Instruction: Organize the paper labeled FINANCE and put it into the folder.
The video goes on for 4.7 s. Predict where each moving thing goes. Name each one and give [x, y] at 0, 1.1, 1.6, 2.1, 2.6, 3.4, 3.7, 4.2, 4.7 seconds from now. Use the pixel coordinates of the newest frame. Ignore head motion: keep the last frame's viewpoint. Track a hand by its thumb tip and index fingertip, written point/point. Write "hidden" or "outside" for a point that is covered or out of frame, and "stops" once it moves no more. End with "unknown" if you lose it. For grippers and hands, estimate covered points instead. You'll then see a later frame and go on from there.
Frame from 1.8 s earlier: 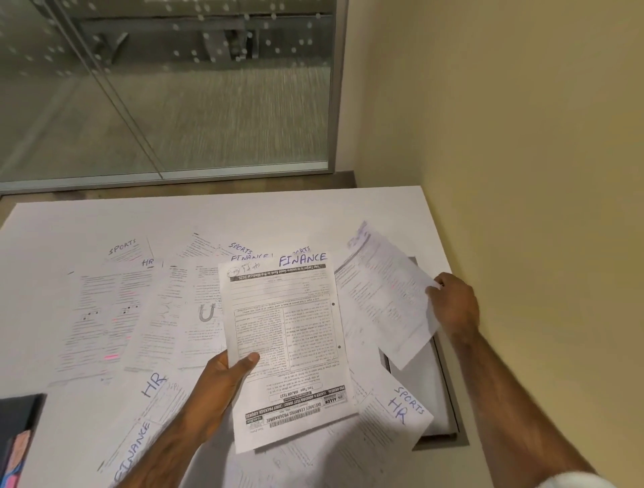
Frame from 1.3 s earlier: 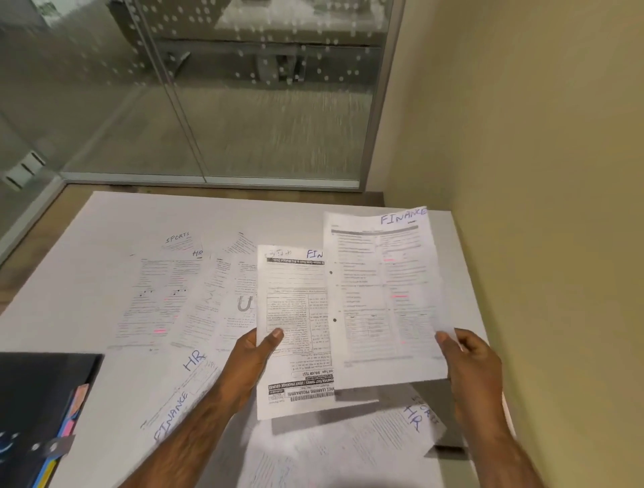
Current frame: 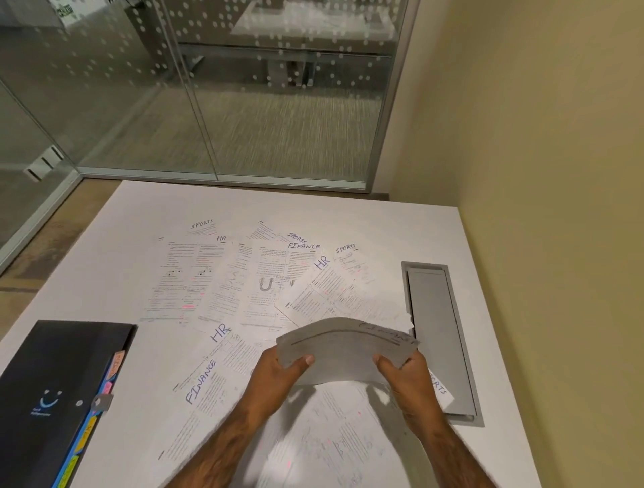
FINANCE sheet with grey header bar: [345, 352] [324, 334] [334, 323] [337, 319] [345, 326] [356, 293] [349, 298] [338, 277] [319, 230]
FINANCE sheet with U-shaped diagrams: [277, 284] [277, 284] [277, 284] [277, 284] [273, 277] [247, 228] [265, 292] [276, 311] [273, 315]
left hand: [312, 356]/[309, 342] [271, 319]/[270, 320] [268, 301]/[244, 259] [264, 308]/[252, 261] [256, 301]/[239, 261] [211, 242]/[221, 234] [230, 286]/[240, 283] [238, 301]/[245, 293] [221, 294]/[228, 288]
right hand: [375, 358]/[380, 342] [359, 334]/[354, 324] [366, 324]/[365, 313] [365, 322]/[363, 312] [374, 331]/[373, 319] [382, 298]/[381, 289] [350, 299]/[346, 291] [333, 304]/[329, 307] [326, 311]/[324, 315]

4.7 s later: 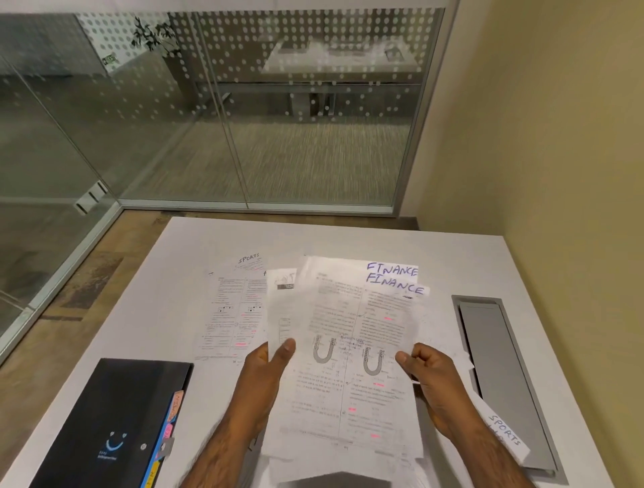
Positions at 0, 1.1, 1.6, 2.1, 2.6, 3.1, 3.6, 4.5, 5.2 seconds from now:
FINANCE sheet with U-shaped diagrams: [349, 364] [310, 342] [301, 357] [189, 333] [82, 434] [71, 471] [49, 480] outside [126, 476]
FINANCE sheet with graph diagrams: [304, 460] [304, 460] [304, 460] [304, 460] [304, 460] [311, 472] [317, 467] [317, 430] [362, 360]
left hand: [294, 342]/[299, 334] [272, 363]/[268, 348] [274, 377]/[271, 364] [176, 364]/[173, 350] [97, 469]/[79, 444] outside/[65, 469] outside/[44, 480] outside/[53, 487] [111, 478]/[118, 454]
right hand: [397, 357]/[396, 362] [339, 356]/[341, 337] [334, 366]/[328, 345] [327, 401]/[330, 373] outside/[356, 446] outside/[340, 450] [316, 477]/[339, 445] [330, 430]/[329, 432] [371, 422]/[365, 400]

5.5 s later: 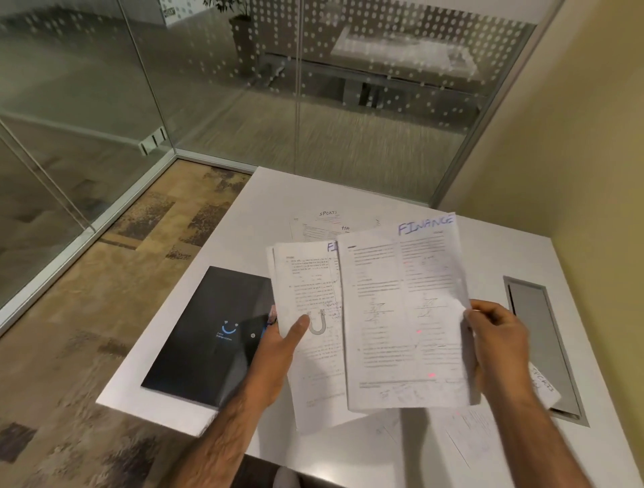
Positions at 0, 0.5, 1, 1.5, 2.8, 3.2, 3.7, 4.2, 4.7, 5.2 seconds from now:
FINANCE sheet with graph diagrams: [406, 314] [361, 323] [362, 338] [365, 344] [359, 369] [354, 375] [334, 335] [291, 341] [269, 346] [245, 368]
black folder with colored tabs: [216, 332] [216, 332] [216, 332] [216, 332] [216, 332] [216, 332] [241, 309] [232, 309] [228, 317] [220, 324]
left hand: [311, 320]/[313, 308] [334, 327]/[337, 314] [337, 341]/[335, 332] [336, 338]/[331, 332] [277, 320]/[253, 299] [269, 325]/[264, 313] [269, 302]/[263, 309] [264, 295]/[259, 300] stops
right hand: [463, 318]/[459, 305] [402, 337]/[395, 321] [397, 346]/[396, 339] [395, 354]/[390, 344] [387, 373]/[382, 363] [383, 377]/[378, 370] [362, 347]/[358, 344] [322, 349]/[316, 350] [279, 339]/[278, 337] [247, 341]/[247, 344]

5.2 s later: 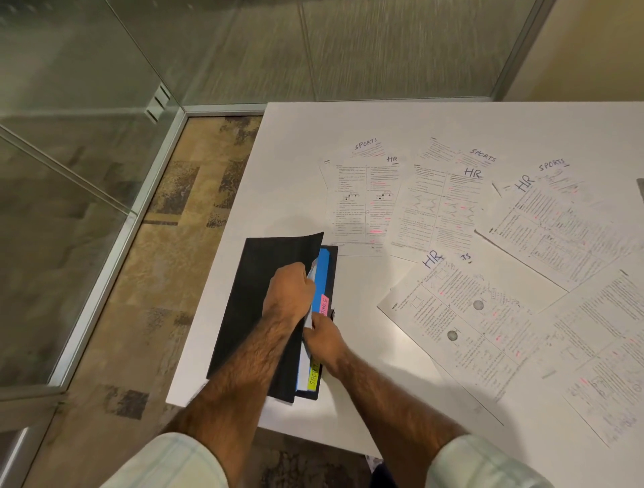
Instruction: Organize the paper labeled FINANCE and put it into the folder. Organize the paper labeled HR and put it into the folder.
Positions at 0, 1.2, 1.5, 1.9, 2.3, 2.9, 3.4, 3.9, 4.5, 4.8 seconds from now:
black folder with colored tabs: [264, 314] [282, 301] stops
HR sheet with two text columns: [599, 352] [599, 352] [599, 352] [599, 352] [599, 352] [615, 352] [631, 358] outside outside [547, 294]
left hand: [309, 275]/[305, 281] [335, 293]/[324, 282] [394, 287]/[375, 268] [586, 303]/[528, 255] outside/[633, 298] [631, 388]/[624, 321] [632, 387]/[625, 321] [630, 355]/[600, 318] outside [562, 282]/[558, 265]
right hand: [299, 325]/[300, 327] [376, 337]/[380, 347] [469, 334]/[476, 321] [612, 317]/[642, 291] outside outside outside outside outside outside

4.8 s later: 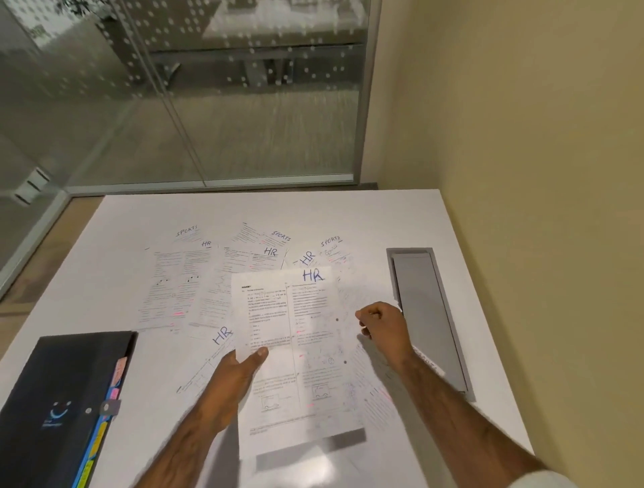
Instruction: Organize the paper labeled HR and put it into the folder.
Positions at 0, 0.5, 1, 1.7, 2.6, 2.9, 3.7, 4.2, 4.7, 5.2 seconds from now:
HR sheet with two text columns: [297, 357] [239, 354] [235, 351] [252, 334] [259, 332] hidden hidden hidden hidden hidden
HR sheet with a printed table: [342, 292] [342, 292] [323, 299] [330, 287] [326, 322] [332, 350] [327, 343] [331, 347] [334, 347] [277, 330]
HR sheet with round diagrams: [213, 364] [213, 364] [213, 364] [213, 364] [213, 364] [213, 364] [213, 364] [229, 401] [219, 392] [201, 377]
left hand: [263, 352]/[269, 337] [214, 344]/[217, 333] [209, 340]/[214, 328] [247, 314]/[254, 308] [287, 345]/[282, 328] [292, 357]/[295, 344] [198, 392]/[154, 376] [211, 387]/[167, 360] [175, 366]/[177, 364] [179, 295]/[195, 306]
right hand: [356, 312]/[360, 315] [334, 302]/[350, 273] [351, 278]/[352, 277] [376, 281]/[374, 279] [353, 336]/[353, 321] [359, 354]/[356, 338] [355, 341]/[352, 328] [356, 347]/[353, 332] [359, 345]/[355, 330] [312, 309]/[304, 299]

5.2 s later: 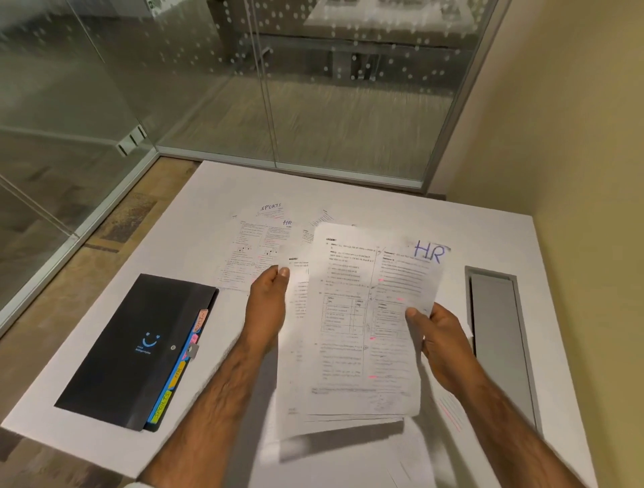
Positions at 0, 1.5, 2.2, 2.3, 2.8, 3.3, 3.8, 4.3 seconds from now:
HR sheet with a printed table: [367, 322] [340, 305] [325, 290] [320, 290] [320, 285] [319, 287] [317, 262] [326, 282]
HR sheet with black dot diagrams: [257, 257] [257, 257] [257, 257] [257, 257] [257, 257] [255, 257] [220, 200] [278, 232]
left hand: [287, 267]/[295, 280] [270, 277]/[275, 279] [251, 236]/[236, 209] [253, 238]/[239, 207] [253, 243]/[237, 206] [239, 239]/[235, 233] [196, 184]/[202, 186] [282, 245]/[293, 247]
right hand: [408, 310]/[402, 299] [374, 305]/[368, 298] [345, 294]/[349, 290] [342, 295]/[346, 291] [342, 295]/[341, 286] [343, 292]/[346, 286] [344, 265]/[341, 254] [361, 273]/[356, 261]

